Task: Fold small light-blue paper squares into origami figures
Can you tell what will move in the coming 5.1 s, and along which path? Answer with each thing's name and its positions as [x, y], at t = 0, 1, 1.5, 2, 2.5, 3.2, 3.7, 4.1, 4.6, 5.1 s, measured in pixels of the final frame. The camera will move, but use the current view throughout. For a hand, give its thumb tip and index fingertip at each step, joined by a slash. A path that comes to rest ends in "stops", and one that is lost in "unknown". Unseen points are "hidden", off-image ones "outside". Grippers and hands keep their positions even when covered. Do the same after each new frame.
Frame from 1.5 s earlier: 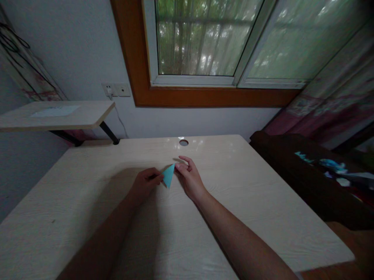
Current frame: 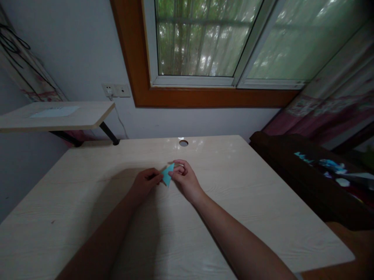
light-blue folded paper triangle: [168, 173] [166, 171] [165, 170] [165, 169] [160, 166] [168, 173] stops
left hand: [163, 176]/[161, 181] [161, 174]/[160, 178] [160, 173]/[159, 177] [160, 172]/[159, 177] [155, 169]/[155, 172] [163, 176]/[161, 179] [163, 175]/[163, 169] [162, 176]/[164, 170] [162, 174]/[162, 169] [167, 180]/[165, 183]
right hand: [170, 173]/[175, 162] [174, 168]/[181, 159] [169, 174]/[176, 160] [167, 175]/[173, 162] [165, 178]/[172, 164] [167, 176]/[168, 169] [169, 174]/[173, 165] stops

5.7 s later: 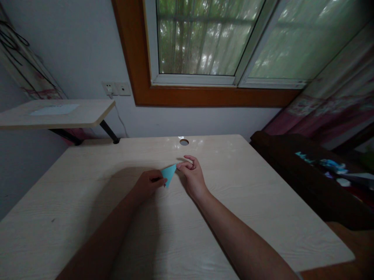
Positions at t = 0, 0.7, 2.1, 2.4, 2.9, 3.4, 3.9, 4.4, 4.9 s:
light-blue folded paper triangle: [169, 173] [168, 172] [164, 182] [160, 174] [154, 168] [166, 171] [167, 177] [177, 169] [174, 171]
left hand: [166, 180]/[163, 186] [167, 178]/[164, 182] [164, 174]/[162, 177] [158, 168]/[156, 171] [147, 162]/[146, 164] [158, 169]/[157, 170] [164, 174]/[163, 176] [162, 172]/[161, 174] [162, 170]/[163, 171]
right hand: [179, 165]/[185, 157] [174, 168]/[172, 170] [168, 179]/[166, 179] [170, 177]/[168, 177] [172, 171]/[171, 171] [174, 169]/[173, 171] [171, 172]/[170, 175] [186, 163]/[185, 166] [180, 164]/[180, 168]

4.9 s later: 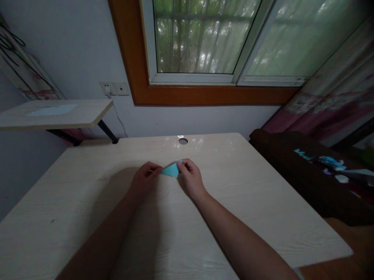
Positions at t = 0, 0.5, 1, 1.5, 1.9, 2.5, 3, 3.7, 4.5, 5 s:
light-blue folded paper triangle: [172, 170] [168, 176] [166, 177] [165, 176] [164, 172] [164, 170] [166, 175] [179, 164] [167, 170] [166, 174]
left hand: [161, 169]/[161, 170] [164, 175]/[162, 178] [163, 173]/[163, 175] [164, 174]/[164, 176] [159, 170]/[159, 171] [158, 168]/[158, 170] [162, 172]/[162, 174] [157, 167]/[157, 170] [161, 170]/[161, 170] [164, 173]/[165, 173]
right hand: [179, 163]/[178, 166] [170, 171]/[169, 172] [168, 174]/[166, 175] [168, 175]/[166, 175] [173, 171]/[171, 170] [171, 170]/[169, 168] [169, 172]/[169, 174] [186, 160]/[186, 163] [174, 170]/[171, 169] [169, 173]/[166, 172]

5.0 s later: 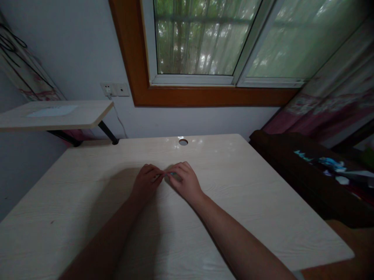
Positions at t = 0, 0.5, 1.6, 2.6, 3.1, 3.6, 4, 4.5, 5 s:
light-blue folded paper triangle: [165, 176] [165, 176] [165, 172] [178, 166] [171, 171] [168, 177] [169, 175] [166, 176] [170, 172]
right hand: [169, 175]/[166, 174] [169, 175]/[167, 176] [171, 170]/[168, 170] [184, 161]/[184, 164] [176, 166]/[175, 169] [170, 173]/[169, 174] [176, 166]/[175, 167] [172, 170]/[171, 171] [178, 165]/[177, 166]

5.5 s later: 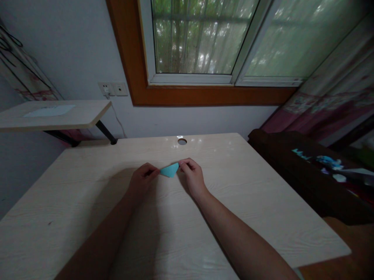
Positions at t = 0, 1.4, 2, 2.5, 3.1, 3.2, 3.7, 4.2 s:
left hand: [158, 171]/[157, 174] [165, 181]/[166, 172] [160, 174]/[161, 171] [158, 169]/[159, 173] [158, 170]/[159, 174] [158, 170]/[159, 174] [159, 169]/[157, 174] [158, 169]/[158, 171]
right hand: [181, 163]/[179, 165] [178, 163]/[176, 168] [177, 163]/[175, 167] [168, 171]/[167, 172] [175, 166]/[173, 170] stops

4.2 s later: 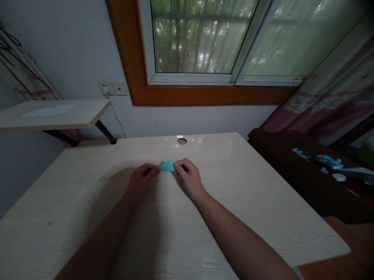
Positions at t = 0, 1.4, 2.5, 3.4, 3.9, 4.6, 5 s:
left hand: [158, 168]/[158, 171] [158, 169]/[158, 171] [157, 166]/[158, 161] [156, 167]/[159, 164] [159, 169]/[160, 169] stops
right hand: [175, 164]/[174, 168] [172, 168]/[170, 167] [171, 169]/[168, 163] [172, 168]/[169, 164] stops

